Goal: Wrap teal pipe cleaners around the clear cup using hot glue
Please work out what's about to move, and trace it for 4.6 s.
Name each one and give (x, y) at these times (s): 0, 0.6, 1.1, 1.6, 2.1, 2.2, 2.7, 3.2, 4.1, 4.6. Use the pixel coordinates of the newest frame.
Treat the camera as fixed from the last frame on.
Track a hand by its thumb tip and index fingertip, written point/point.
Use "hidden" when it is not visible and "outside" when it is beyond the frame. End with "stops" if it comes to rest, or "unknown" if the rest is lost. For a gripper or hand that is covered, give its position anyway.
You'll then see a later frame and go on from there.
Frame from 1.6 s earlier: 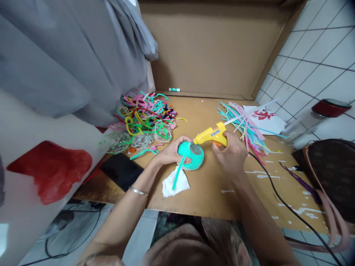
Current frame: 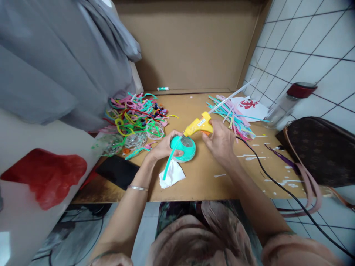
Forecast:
yellow hot glue gun: (200, 125) (200, 124) (205, 125) (221, 135) (219, 138) (215, 136) (220, 138) stops
teal pipe cleaner: (169, 161) (172, 160) (174, 160) (174, 162) (181, 163) (186, 164) (202, 163) (204, 162) (203, 165) (201, 165)
left hand: (184, 155)/(182, 137) (184, 155)/(182, 137) (184, 155)/(183, 137) (184, 155)/(183, 137) (184, 156)/(185, 137) (185, 157)/(185, 138) (187, 158)/(187, 139) (186, 159)/(186, 139) (185, 158)/(184, 140) (181, 139)/(185, 139)
right hand: (206, 133)/(208, 125) (206, 131)/(207, 125) (207, 131)/(211, 126) (220, 139)/(228, 136) (218, 137)/(224, 134) (211, 138)/(211, 135) (186, 145)/(184, 146) (190, 144)/(187, 147) (187, 148)/(183, 149) (186, 147)/(182, 151)

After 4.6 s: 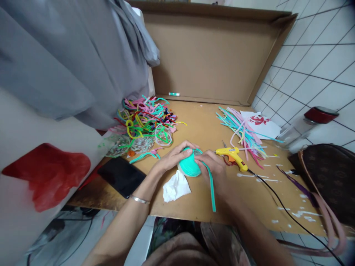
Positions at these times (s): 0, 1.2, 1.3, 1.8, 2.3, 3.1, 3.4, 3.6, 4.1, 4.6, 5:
teal pipe cleaner: (211, 183) (219, 181) (221, 178) (212, 186) (199, 188) (202, 190) (202, 190) (201, 190) (202, 190) (202, 189) (202, 193)
right hand: (198, 161)/(192, 163) (201, 164)/(199, 164) (201, 163)/(199, 165) (200, 165)/(197, 165) (202, 156)/(195, 150) (196, 155)/(189, 152) (204, 152)/(197, 148) (203, 154)/(196, 149) (203, 154)/(196, 150) (202, 154)/(195, 149) (197, 171)/(203, 171)

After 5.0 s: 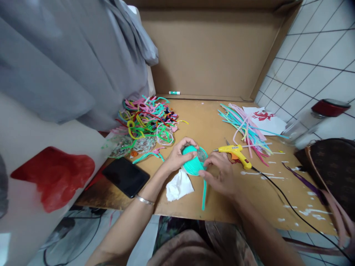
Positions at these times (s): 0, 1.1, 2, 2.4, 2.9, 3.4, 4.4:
clear cup wrapped in teal pipe cleaners: (194, 160) (197, 159) (196, 157) (195, 156) (199, 154) (197, 155) (194, 157)
teal pipe cleaner: (205, 192) (214, 183) (206, 178) (197, 175) (197, 170) (207, 163) (221, 148)
left hand: (198, 154)/(194, 147) (203, 180)/(199, 149) (201, 171)/(199, 149) (199, 170)/(198, 148) (203, 167)/(201, 146) (202, 166)/(201, 147) (196, 168)/(196, 148)
right hand: (198, 170)/(205, 170) (207, 160)/(206, 167) (212, 156)/(207, 160) (205, 162)/(205, 152) (204, 161)/(204, 155) (206, 156)/(203, 154) (205, 149)/(203, 152)

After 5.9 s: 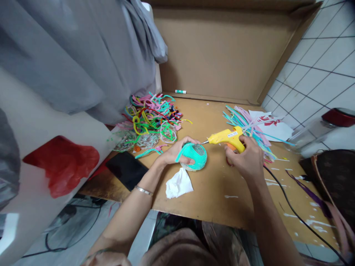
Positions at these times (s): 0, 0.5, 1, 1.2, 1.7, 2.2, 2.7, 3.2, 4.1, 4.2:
yellow hot glue gun: (227, 137) (221, 141) stops
teal pipe cleaner: (180, 154) (177, 161) (176, 163) stops
right hand: (227, 146)/(234, 141) (223, 149)/(226, 149) (222, 151)/(224, 149) (222, 151)/(224, 149) (223, 152)/(224, 151) (225, 151)/(225, 151) stops

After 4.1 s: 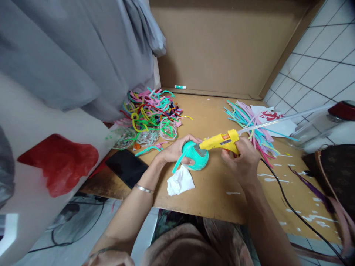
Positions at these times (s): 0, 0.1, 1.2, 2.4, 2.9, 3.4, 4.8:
yellow hot glue gun: (222, 140) (223, 140) (224, 141) (224, 140) (222, 141) (223, 139) (231, 145)
right hand: (228, 148)/(230, 151) (228, 148)/(229, 150) (229, 149)/(233, 153) (229, 148)/(231, 153) (228, 148)/(230, 151) (225, 148)/(231, 151) (187, 158)/(184, 147)

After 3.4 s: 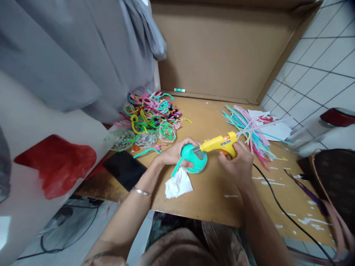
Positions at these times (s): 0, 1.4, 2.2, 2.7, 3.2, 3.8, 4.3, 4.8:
yellow hot glue gun: (221, 143) (229, 148) stops
teal pipe cleaner: (177, 166) (182, 167) (221, 158) (222, 159) (221, 161) stops
right hand: (223, 151)/(228, 154) (185, 160)/(183, 150) (208, 154)/(208, 157) (208, 156)/(209, 159) (207, 158)/(207, 161) stops

